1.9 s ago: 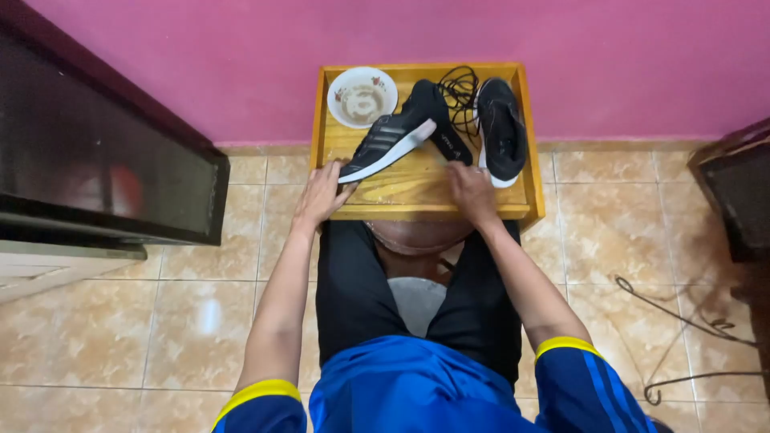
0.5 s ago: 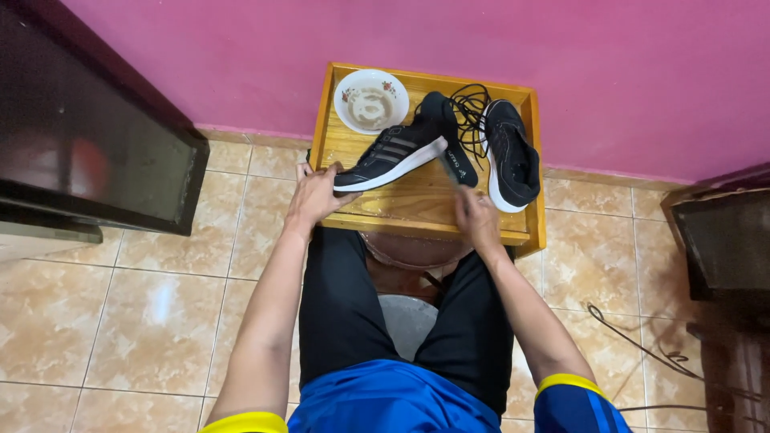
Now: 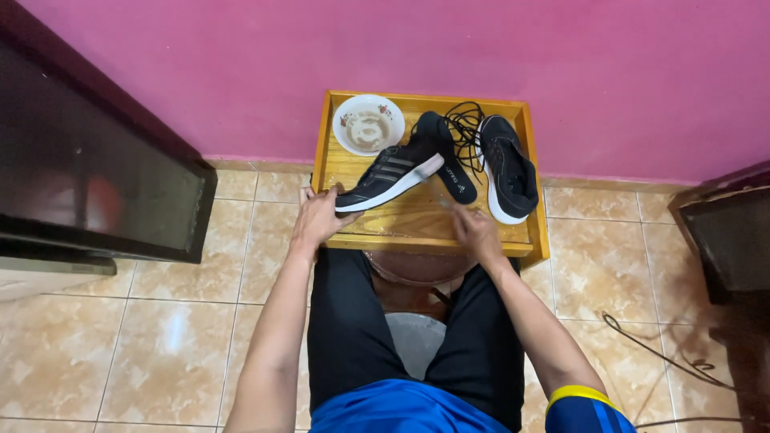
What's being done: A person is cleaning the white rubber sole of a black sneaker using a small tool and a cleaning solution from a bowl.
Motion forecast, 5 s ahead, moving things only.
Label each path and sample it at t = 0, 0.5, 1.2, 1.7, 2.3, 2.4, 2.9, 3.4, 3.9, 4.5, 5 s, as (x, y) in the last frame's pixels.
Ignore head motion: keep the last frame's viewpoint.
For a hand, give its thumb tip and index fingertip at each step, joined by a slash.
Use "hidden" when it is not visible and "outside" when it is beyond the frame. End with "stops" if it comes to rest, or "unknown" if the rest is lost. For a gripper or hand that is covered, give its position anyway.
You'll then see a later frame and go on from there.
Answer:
teal toothbrush: (436, 192) (453, 180) (446, 184) (448, 184) (444, 185) (426, 195) (449, 183) (443, 193) (425, 197) (450, 185) (429, 198)
right hand: (452, 214)/(449, 211) (462, 206)/(461, 200) (455, 215)/(455, 206) (457, 210)/(455, 201) (449, 212)/(447, 204) (443, 220)/(442, 211) (458, 210)/(455, 205) (452, 214)/(451, 209) (442, 222)/(442, 218) (454, 214)/(454, 206) (446, 221)/(443, 212)

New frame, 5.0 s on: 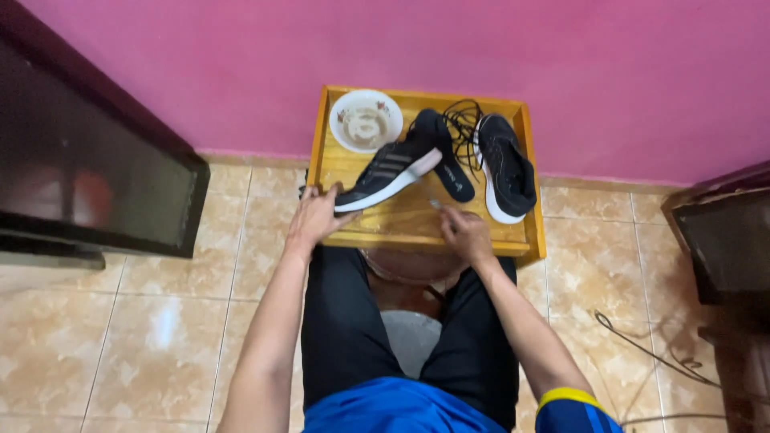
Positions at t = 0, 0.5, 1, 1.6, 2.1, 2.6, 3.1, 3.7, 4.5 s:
teal toothbrush: (426, 195) (424, 193) (422, 195) (433, 190) (451, 174) (434, 189) (453, 173) (437, 192) (419, 195)
right hand: (443, 218)/(441, 209) (442, 220)/(442, 214) (443, 217)/(440, 211) (446, 209)/(444, 202) (461, 198)/(460, 193) (446, 212)/(446, 206) (461, 201)/(457, 202) (447, 211)/(448, 211) (441, 216)/(436, 212)

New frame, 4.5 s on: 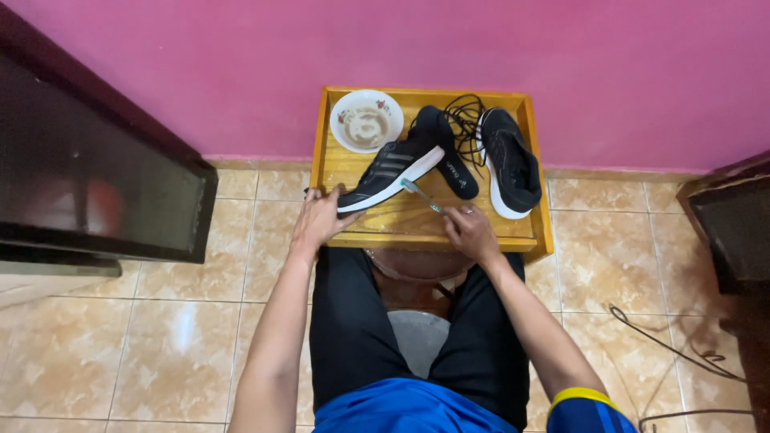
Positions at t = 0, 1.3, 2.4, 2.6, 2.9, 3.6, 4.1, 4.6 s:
teal toothbrush: (422, 196) (441, 191) (445, 178) (425, 192) (447, 177) (435, 188) (416, 198) (417, 201)
right hand: (445, 217)/(441, 212) (453, 210)/(452, 206) (460, 203)/(457, 198) (445, 214)/(442, 210) (460, 201)/(459, 197) (451, 208)/(450, 202) (422, 231)/(420, 221) (428, 235)/(423, 218)

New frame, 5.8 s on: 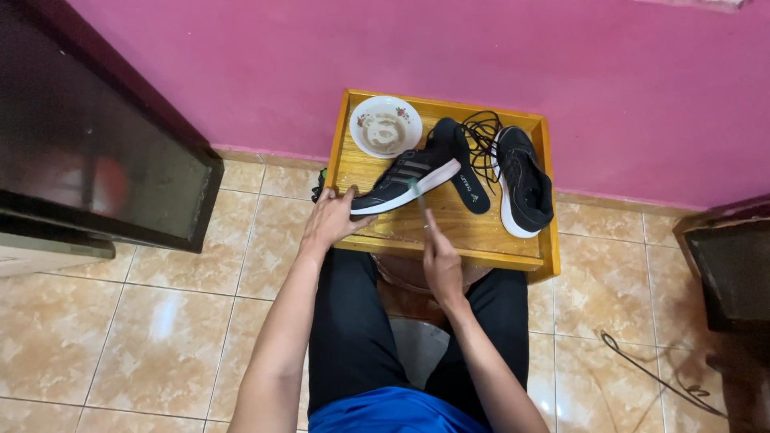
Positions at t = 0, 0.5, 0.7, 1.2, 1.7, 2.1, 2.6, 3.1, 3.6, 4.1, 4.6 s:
teal toothbrush: (421, 203) (425, 204) (389, 212) (437, 200) (428, 201) (456, 186) (428, 199) (450, 196) (431, 198) (469, 177) (445, 180)
right hand: (429, 240)/(426, 211) (426, 245)/(429, 214) (396, 254)/(395, 223) (440, 240)/(443, 210) (437, 241)/(434, 210) (456, 228)/(459, 196) (432, 243)/(433, 211) (449, 236)/(453, 207) (439, 241)/(437, 211) (468, 212)/(468, 186) (451, 217)/(449, 192)

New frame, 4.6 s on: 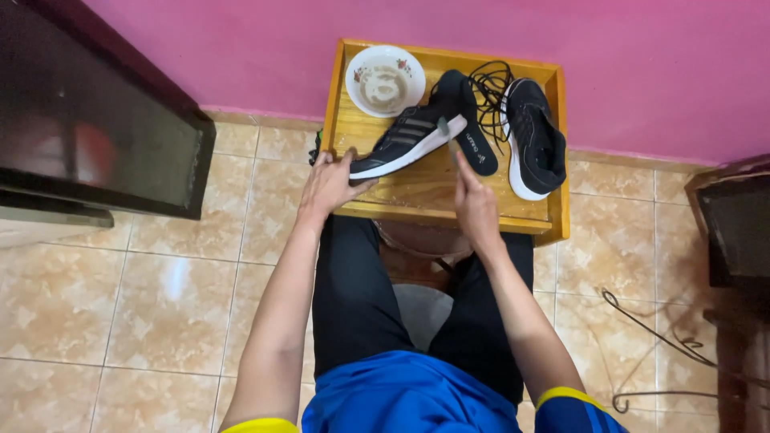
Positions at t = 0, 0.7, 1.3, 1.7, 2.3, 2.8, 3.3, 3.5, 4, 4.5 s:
teal toothbrush: (450, 140) (392, 185) (406, 181) (389, 194) (426, 172) (471, 139) (461, 142) (475, 132) (469, 134) (437, 159)
right hand: (457, 179)/(455, 152) (402, 228)/(397, 199) (416, 225)/(415, 196) (396, 229)/(392, 200) (432, 214)/(435, 186) (474, 181)/(476, 153) (467, 180)/(464, 153) (483, 165)/(479, 142) (473, 168)/(472, 143) (440, 198)/(438, 166)

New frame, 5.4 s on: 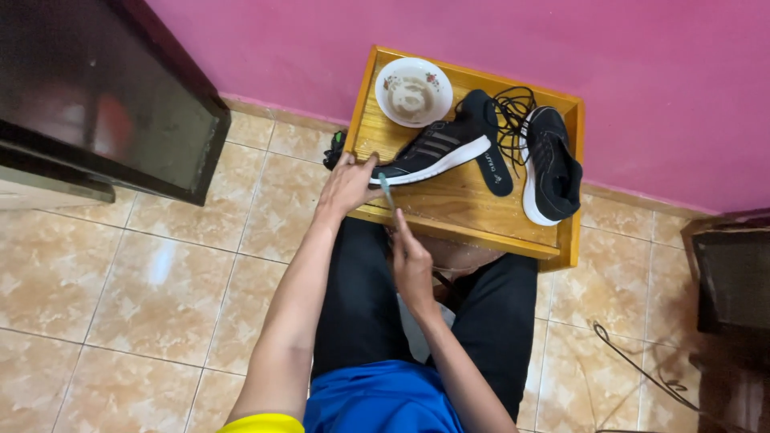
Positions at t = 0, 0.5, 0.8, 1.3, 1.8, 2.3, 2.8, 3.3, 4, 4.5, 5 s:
teal toothbrush: (390, 198) (405, 197) (393, 207) (395, 203) (484, 166) (494, 159) (499, 156) (457, 177) (465, 167) (500, 157) (501, 156)
right hand: (398, 242)/(400, 211) (408, 238)/(414, 205) (397, 242)/(400, 211) (399, 241)/(401, 212) (484, 204)/(488, 179) (491, 195)/(496, 170) (504, 183)/(501, 164) (461, 219)/(461, 187) (468, 209)/(467, 182) (502, 182)/(500, 164) (505, 184)/(503, 165)

